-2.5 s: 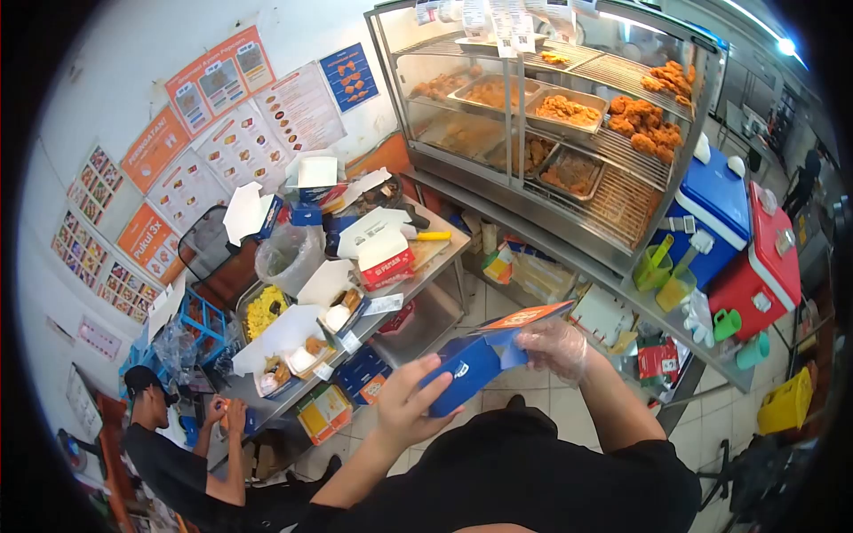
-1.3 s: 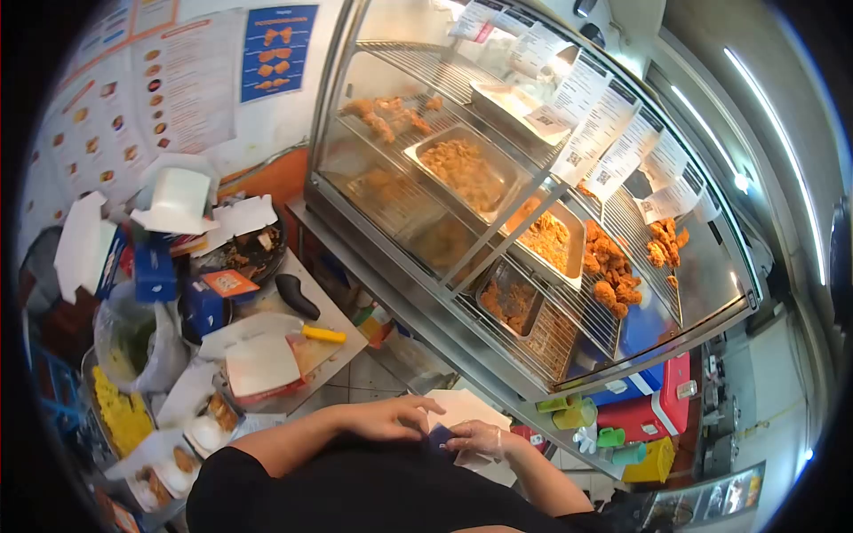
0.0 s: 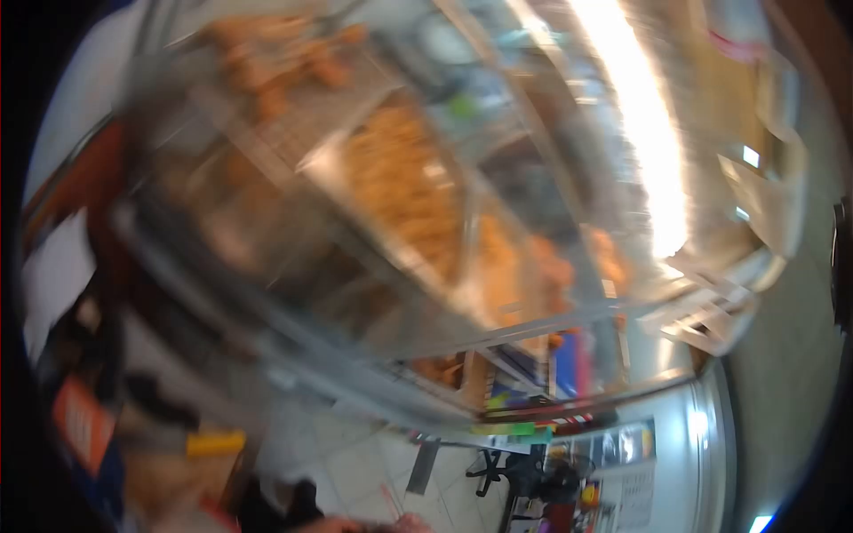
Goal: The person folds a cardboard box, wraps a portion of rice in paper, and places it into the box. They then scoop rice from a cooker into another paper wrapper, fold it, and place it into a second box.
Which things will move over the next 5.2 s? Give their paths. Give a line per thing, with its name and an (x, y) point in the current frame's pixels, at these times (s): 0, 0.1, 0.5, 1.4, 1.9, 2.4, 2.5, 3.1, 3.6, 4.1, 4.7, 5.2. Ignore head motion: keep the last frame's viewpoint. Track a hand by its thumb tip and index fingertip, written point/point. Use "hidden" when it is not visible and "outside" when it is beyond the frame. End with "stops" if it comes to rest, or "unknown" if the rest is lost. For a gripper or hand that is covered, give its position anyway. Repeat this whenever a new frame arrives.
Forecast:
right hand: (387, 528)/(392, 522) outside/(402, 526) outside unknown

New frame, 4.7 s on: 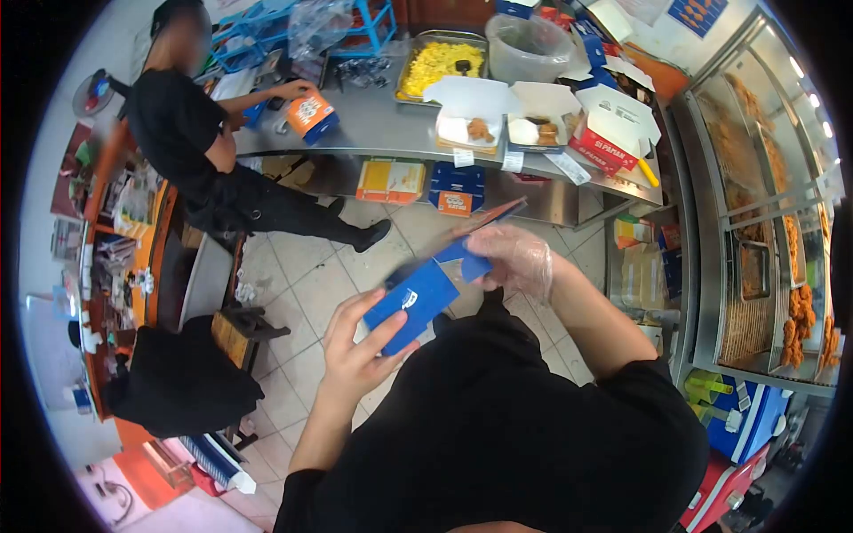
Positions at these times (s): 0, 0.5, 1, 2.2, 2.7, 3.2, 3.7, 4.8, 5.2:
blue and orange cardboard box: (424, 296) (396, 284) (463, 311) (489, 220) (476, 173) (423, 136) (482, 68) (560, 18) (560, 18)
blue and orange cardboard box: hidden hidden hidden hidden hidden hidden outside outside (550, 104)
left hand: (415, 339)/(400, 309) (412, 328)/(379, 310) (421, 294)/(429, 280) (496, 215)/(500, 211) (488, 167)/(485, 174) (407, 100)/(406, 109) (427, 52)/(432, 40) (461, 18)/(469, 1) (520, 69)/(518, 63)
right hand: (469, 238)/(451, 251) (418, 277)/(423, 316) (460, 348)/(448, 333) (529, 207)/(517, 176) (510, 155)/(508, 137) (433, 79)/(440, 74) (458, 41)/(467, 49) (533, 46)/(542, 43) (589, 159)/(594, 151)

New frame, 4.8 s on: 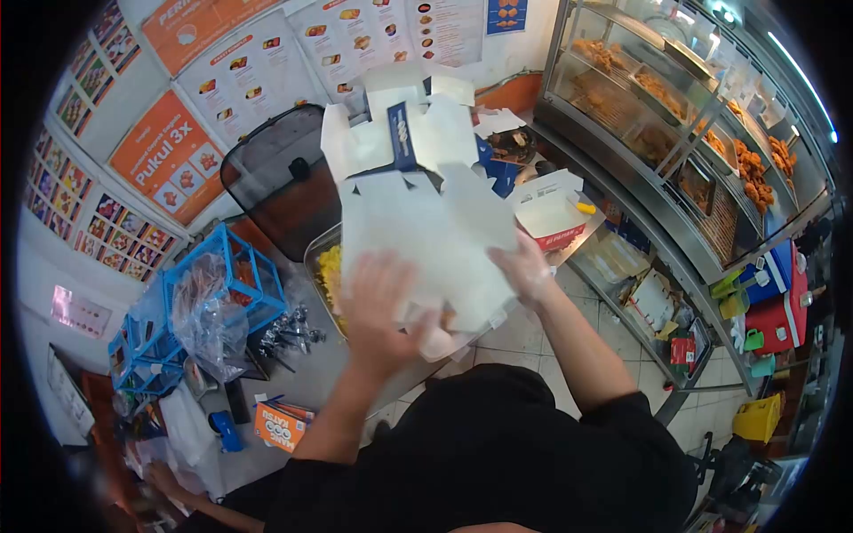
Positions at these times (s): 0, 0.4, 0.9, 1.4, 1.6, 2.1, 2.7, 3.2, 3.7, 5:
blue and orange cardboard box: (424, 253) (558, 312) (691, 276) (671, 293) (672, 289) (677, 265) (653, 247) (604, 216) (573, 213) (632, 292)
left hand: (416, 299)/(401, 264) (497, 289)/(478, 273) (662, 271)/(656, 260) (673, 320)/(668, 297) (666, 316)/(670, 293) (676, 292)/(681, 271) (652, 276)/(659, 255) (606, 255)/(606, 227) (571, 257)/(570, 233) (608, 282)/(603, 257)
right hand: (487, 250)/(483, 230) (599, 312)/(592, 294) (661, 291)/(668, 276) (667, 295)/(645, 295) (668, 295)/(645, 287) (671, 256)/(667, 263) (652, 252)/(648, 264) (610, 232)/(607, 248) (587, 225)/(573, 225) (620, 311)/(612, 313)

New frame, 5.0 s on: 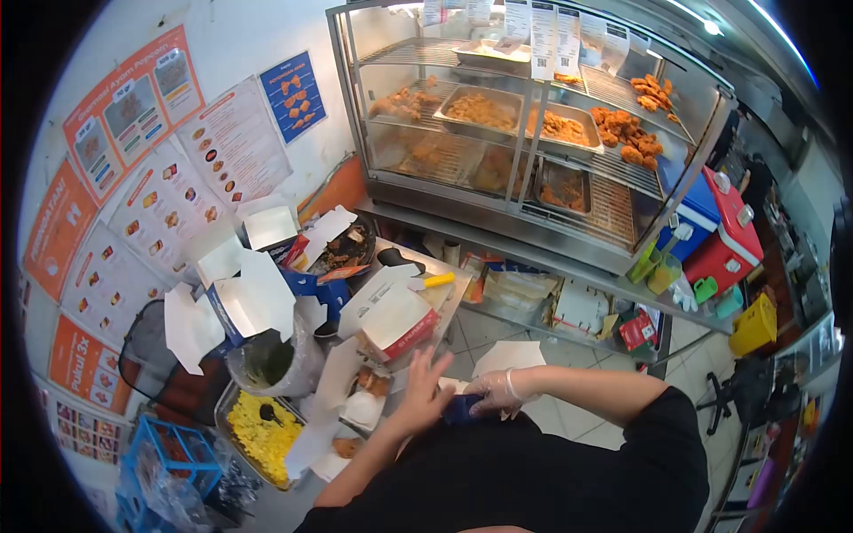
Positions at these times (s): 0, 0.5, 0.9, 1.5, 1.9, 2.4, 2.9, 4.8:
blue and orange cardboard box: (473, 393) (551, 361) (550, 370) (460, 356) (206, 249) hidden hidden (314, 128)
left hand: (452, 382)/(442, 354) (543, 374)/(538, 365) (555, 393)/(549, 393) (466, 383)/(457, 381) (218, 255)/(203, 250) (550, 55)/(542, 50) (667, 39)/(656, 34) (716, 85)/(714, 87)
right hand: (474, 411)/(471, 412) (542, 373)/(542, 377) (577, 377)/(571, 363) (512, 361)/(502, 351) (477, 323)/(468, 312) (641, 245)/(637, 233) (687, 247)/(683, 243) unknown

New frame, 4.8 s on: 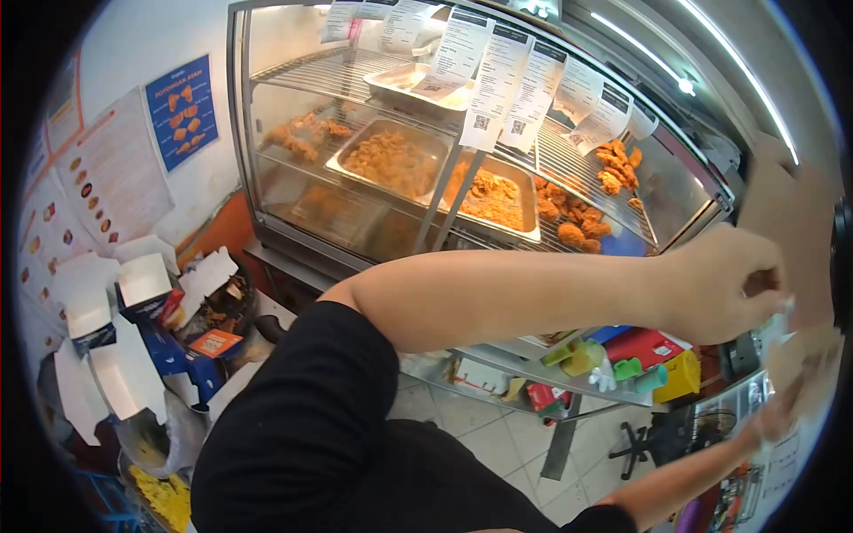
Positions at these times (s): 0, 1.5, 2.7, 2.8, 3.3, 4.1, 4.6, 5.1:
red cardboard box: (793, 266) outside hidden hidden hidden hidden outside outside
left hand: (772, 299)/(764, 290) outside unknown
right hand: (790, 386)/(804, 375) outside unknown

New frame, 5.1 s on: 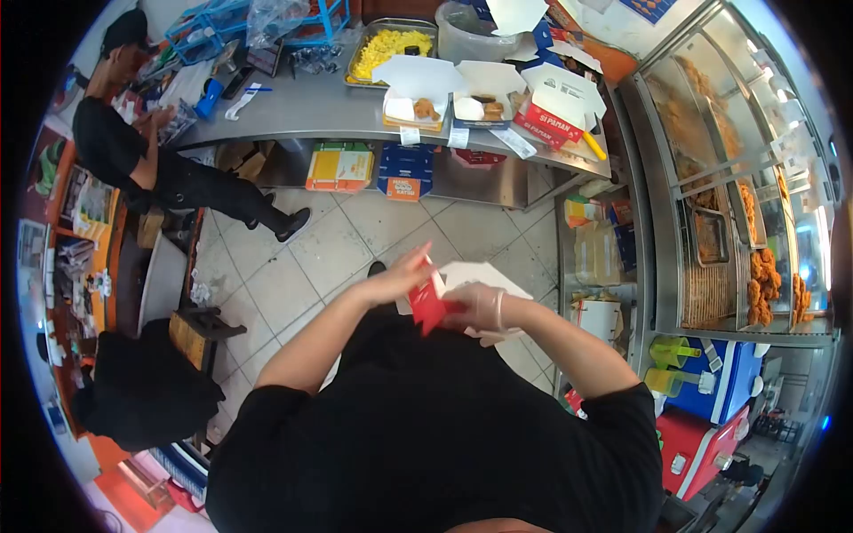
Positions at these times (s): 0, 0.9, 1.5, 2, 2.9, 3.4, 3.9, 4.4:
red cardboard box: (446, 296) (384, 192) (415, 160) (503, 199) (585, 331) (618, 331) (563, 311) (600, 329)
left hand: (431, 262)/(433, 253) (371, 180)/(374, 169) (396, 172)/(404, 172) (487, 219)/(489, 222) (587, 290)/(580, 274) (624, 316)/(616, 318) (579, 306)/(566, 301) (611, 314)/(602, 304)
right hand: (452, 317)/(446, 314) (389, 197)/(389, 211) (455, 147)/(451, 136) (511, 198)/(515, 191) (609, 347)/(614, 334) (681, 407)/(686, 390) (732, 457)/(732, 471) (729, 452)/(731, 461)

